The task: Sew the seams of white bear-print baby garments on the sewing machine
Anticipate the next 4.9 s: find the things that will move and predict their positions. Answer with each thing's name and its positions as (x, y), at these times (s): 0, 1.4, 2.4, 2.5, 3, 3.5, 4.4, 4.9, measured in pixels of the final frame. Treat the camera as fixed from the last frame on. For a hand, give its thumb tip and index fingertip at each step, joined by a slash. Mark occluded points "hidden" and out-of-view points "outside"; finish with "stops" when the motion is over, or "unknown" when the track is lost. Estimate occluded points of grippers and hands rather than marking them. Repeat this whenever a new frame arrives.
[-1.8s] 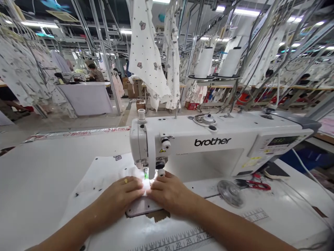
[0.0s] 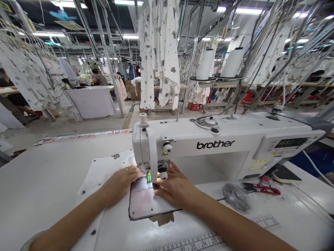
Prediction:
small white bear-print garment panel: (103, 178) (72, 174) (72, 174) (72, 174) (72, 174) (72, 174) (72, 174) (62, 168)
small white bear-print garment panel: hidden (131, 238) (130, 233) (131, 232) (125, 225) (125, 220) (123, 214) (112, 216)
left hand: (130, 177)/(143, 176) (138, 199)/(151, 196) (133, 196)/(153, 187) (133, 195)/(152, 185) (135, 189)/(151, 188) (136, 189)/(150, 187) (131, 186)/(149, 181) (95, 173)/(92, 170)
right hand: (155, 193)/(155, 187) (154, 231)/(157, 218) (154, 203)/(152, 195) (154, 205)/(154, 199) (154, 201)/(154, 190) (154, 200)/(154, 189) (157, 193)/(156, 188) (154, 197)/(151, 191)

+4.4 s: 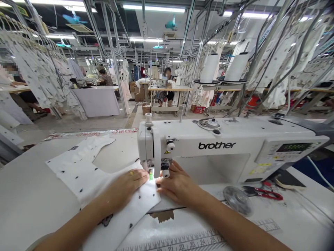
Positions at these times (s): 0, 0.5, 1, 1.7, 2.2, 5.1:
small white bear-print garment panel: (77, 166) (70, 162) (71, 185) (74, 246) (64, 249) hidden
small white bear-print garment panel: (125, 209) (115, 209) (116, 198) (126, 215) (126, 216) hidden
left hand: (133, 183)/(150, 179) (99, 169)/(97, 166) unknown
right hand: (158, 191)/(158, 186) (155, 194)/(153, 188) (147, 238)/(137, 213) (153, 200)/(153, 196) (155, 205)/(150, 199) (143, 237)/(143, 204)

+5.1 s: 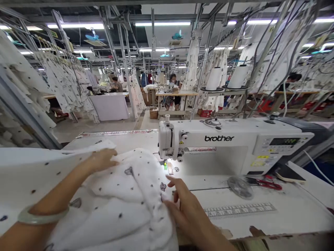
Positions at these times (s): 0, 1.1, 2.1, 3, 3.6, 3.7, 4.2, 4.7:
large white bear-print baby garment: (107, 202) (122, 180) (126, 175) (124, 176) stops
right hand: (167, 199)/(164, 180) (174, 190)/(161, 186) (170, 184)/(168, 182) (171, 183)/(166, 179) (170, 182)/(165, 180) (171, 182)/(166, 180) (172, 177)/(168, 176) (173, 176)/(170, 176)

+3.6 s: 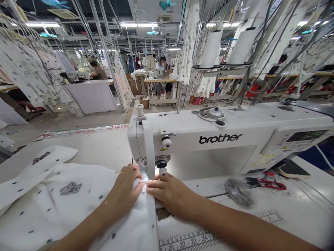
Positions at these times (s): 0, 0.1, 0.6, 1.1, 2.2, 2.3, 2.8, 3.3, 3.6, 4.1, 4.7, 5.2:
large white bear-print baby garment: (81, 202) (80, 202) (82, 201) (83, 200) (87, 202) (87, 202) (83, 197) (86, 193) stops
left hand: (141, 181)/(141, 182) (142, 180)/(142, 183) (142, 174)/(141, 177) (142, 172)/(143, 176) (135, 216)/(150, 206) (136, 214)/(152, 205) (138, 199)/(153, 193) (140, 222)/(150, 193) (133, 216)/(145, 200) (142, 190)/(140, 187) (138, 206)/(153, 200) (143, 189)/(151, 189)
right hand: (152, 197)/(146, 193) (153, 196)/(147, 193) (155, 188)/(151, 187) (156, 188)/(153, 187) (153, 244)/(160, 242) (154, 243)/(162, 241) (154, 225)/(161, 228) outside/(151, 244) (155, 235)/(155, 235) (149, 215)/(149, 200) (158, 224)/(158, 221) (155, 212)/(157, 207)

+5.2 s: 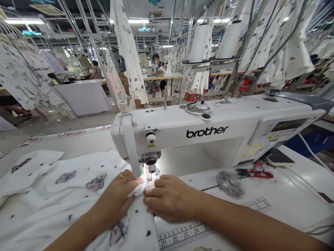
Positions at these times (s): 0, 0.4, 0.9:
left hand: (135, 188)/(144, 187) (138, 178)/(138, 184) (133, 196)/(146, 193)
right hand: (147, 210)/(149, 204) (148, 208)/(151, 206) (150, 200)/(152, 196)

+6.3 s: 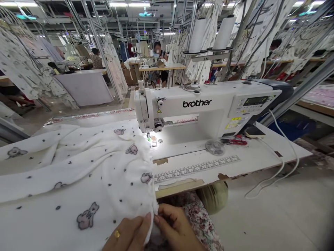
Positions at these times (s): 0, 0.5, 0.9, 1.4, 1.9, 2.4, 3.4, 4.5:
large white bear-print baby garment: (83, 181) (86, 180) (89, 173) (95, 165) (101, 153) (104, 146) (104, 146) (104, 142)
right hand: (153, 217)/(152, 225) (152, 221)/(147, 222) (157, 220)/(153, 214) (166, 207)/(162, 206) (169, 200)/(170, 194) (167, 181)/(172, 174) (159, 181)/(159, 181) (157, 164)/(159, 165)

